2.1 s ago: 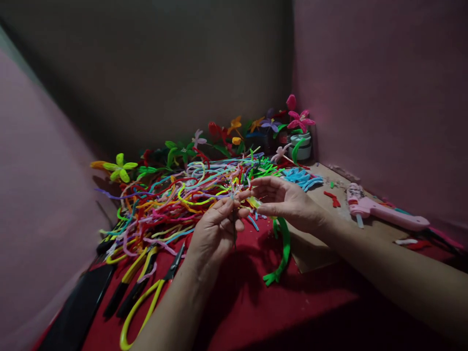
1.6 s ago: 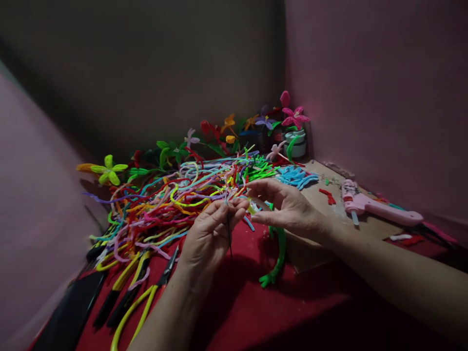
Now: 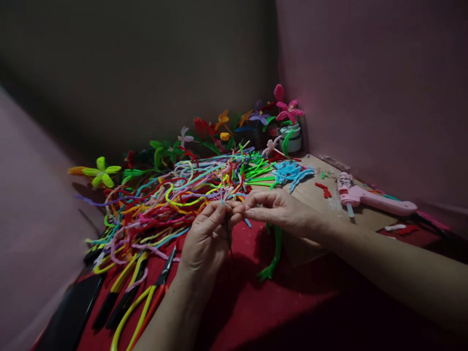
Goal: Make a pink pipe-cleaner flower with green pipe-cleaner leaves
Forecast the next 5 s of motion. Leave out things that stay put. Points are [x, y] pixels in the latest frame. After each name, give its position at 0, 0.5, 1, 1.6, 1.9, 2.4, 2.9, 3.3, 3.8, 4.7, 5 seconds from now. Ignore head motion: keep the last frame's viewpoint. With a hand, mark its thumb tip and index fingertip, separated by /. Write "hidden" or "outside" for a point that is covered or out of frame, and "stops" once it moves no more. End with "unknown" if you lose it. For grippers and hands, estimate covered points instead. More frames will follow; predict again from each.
thin flower stem with pale pink stamens: [223, 205] [233, 203] [239, 206] [240, 206] [239, 208] [241, 209] [244, 207] [245, 208] [246, 206] [249, 199] [248, 200]
left hand: [228, 205]/[227, 206] [234, 207]/[238, 210] [244, 209]/[245, 214] [245, 210]/[245, 215] [242, 210]/[243, 215] [245, 216]/[247, 218] [244, 221]/[250, 216] [244, 220]/[250, 218] [247, 218]/[252, 213] [245, 220]/[252, 207] [247, 217]/[249, 210]
right hand: [245, 214]/[243, 219] [247, 209]/[247, 217] [244, 210]/[245, 219] [246, 209]/[247, 217] [245, 215]/[246, 225] [244, 211]/[244, 222] [248, 214]/[246, 220] [246, 215]/[246, 212] [249, 207]/[249, 209] [248, 206]/[248, 206] [248, 207]/[244, 209]

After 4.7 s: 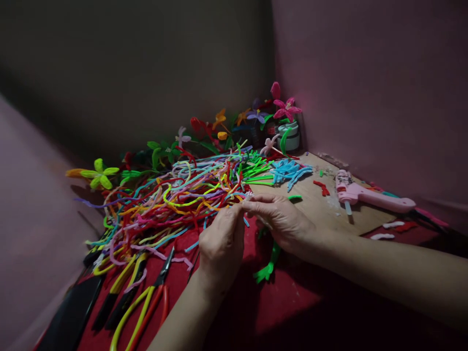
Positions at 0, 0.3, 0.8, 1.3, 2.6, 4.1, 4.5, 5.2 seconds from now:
thin flower stem with pale pink stamens: [246, 199] [244, 199] [244, 201] [232, 199] [235, 203] [240, 206] stops
left hand: [242, 220]/[249, 207] [243, 216]/[246, 209] [244, 214]/[244, 210] [233, 204]/[233, 205] [237, 209]/[238, 209] [244, 212]/[246, 211] [245, 214]/[247, 216] [245, 217]/[247, 220]
right hand: [244, 206]/[245, 205] [244, 206]/[240, 208] [247, 206]/[247, 216] [243, 206]/[240, 210] [242, 215]/[235, 215] [244, 207]/[248, 213] [244, 212]/[243, 219] [247, 214]/[247, 212]

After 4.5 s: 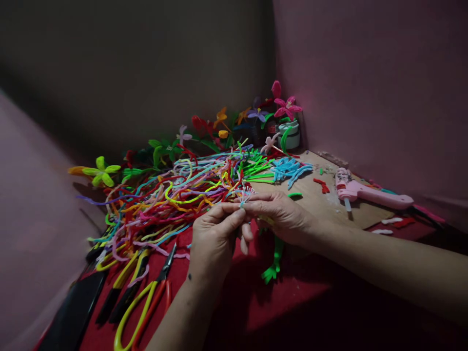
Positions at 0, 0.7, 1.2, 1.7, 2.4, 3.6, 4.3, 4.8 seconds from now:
left hand: [246, 210]/[248, 211] [246, 212]/[247, 215] [240, 207]/[245, 216] [246, 212]/[248, 219] [247, 216]/[249, 211] [249, 221]/[244, 229] [249, 213]/[249, 216] [248, 216]/[251, 217]
right hand: [245, 208]/[243, 215] [248, 210]/[248, 208] [245, 210]/[245, 209] [249, 210]/[249, 212] [248, 207]/[248, 204] [250, 216]/[248, 213] [248, 204]/[246, 209] [249, 207]/[247, 210]

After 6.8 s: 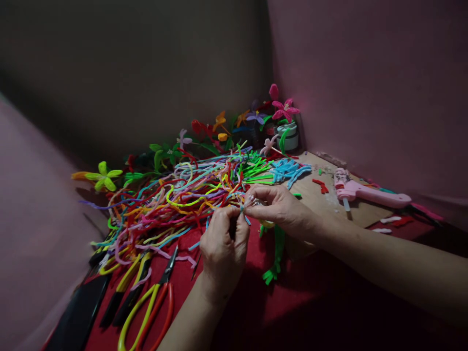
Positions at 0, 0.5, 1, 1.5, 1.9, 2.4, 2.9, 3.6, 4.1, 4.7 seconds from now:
small yellowish tape roll: [266, 223] [264, 225] [264, 223] [260, 202] [261, 207] [262, 212] [263, 218] stops

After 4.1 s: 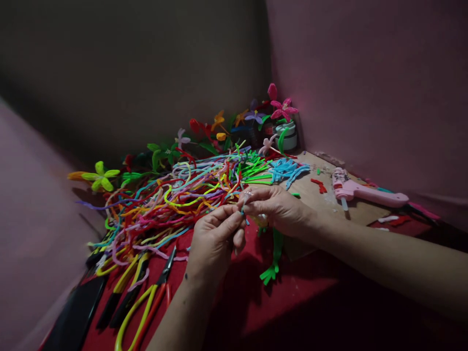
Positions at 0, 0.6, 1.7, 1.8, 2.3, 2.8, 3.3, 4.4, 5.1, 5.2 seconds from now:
right hand: [246, 210]/[242, 206] [243, 212]/[240, 208] [245, 202]/[246, 205] [246, 205]/[247, 207] [245, 206]/[248, 209] [246, 207]/[248, 211] [242, 211]/[246, 215] [245, 210]/[247, 207] stops

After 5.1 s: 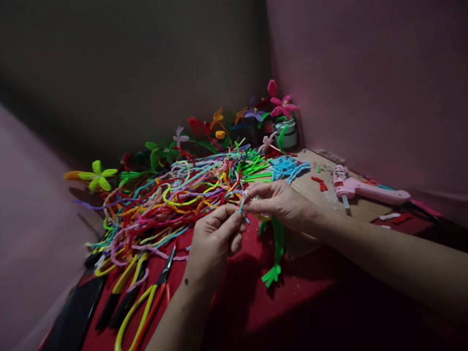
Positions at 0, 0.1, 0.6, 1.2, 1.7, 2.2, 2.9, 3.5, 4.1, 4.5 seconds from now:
small yellowish tape roll: [263, 216] [264, 216] [262, 219] hidden hidden hidden hidden [260, 217] [262, 217] [251, 203]

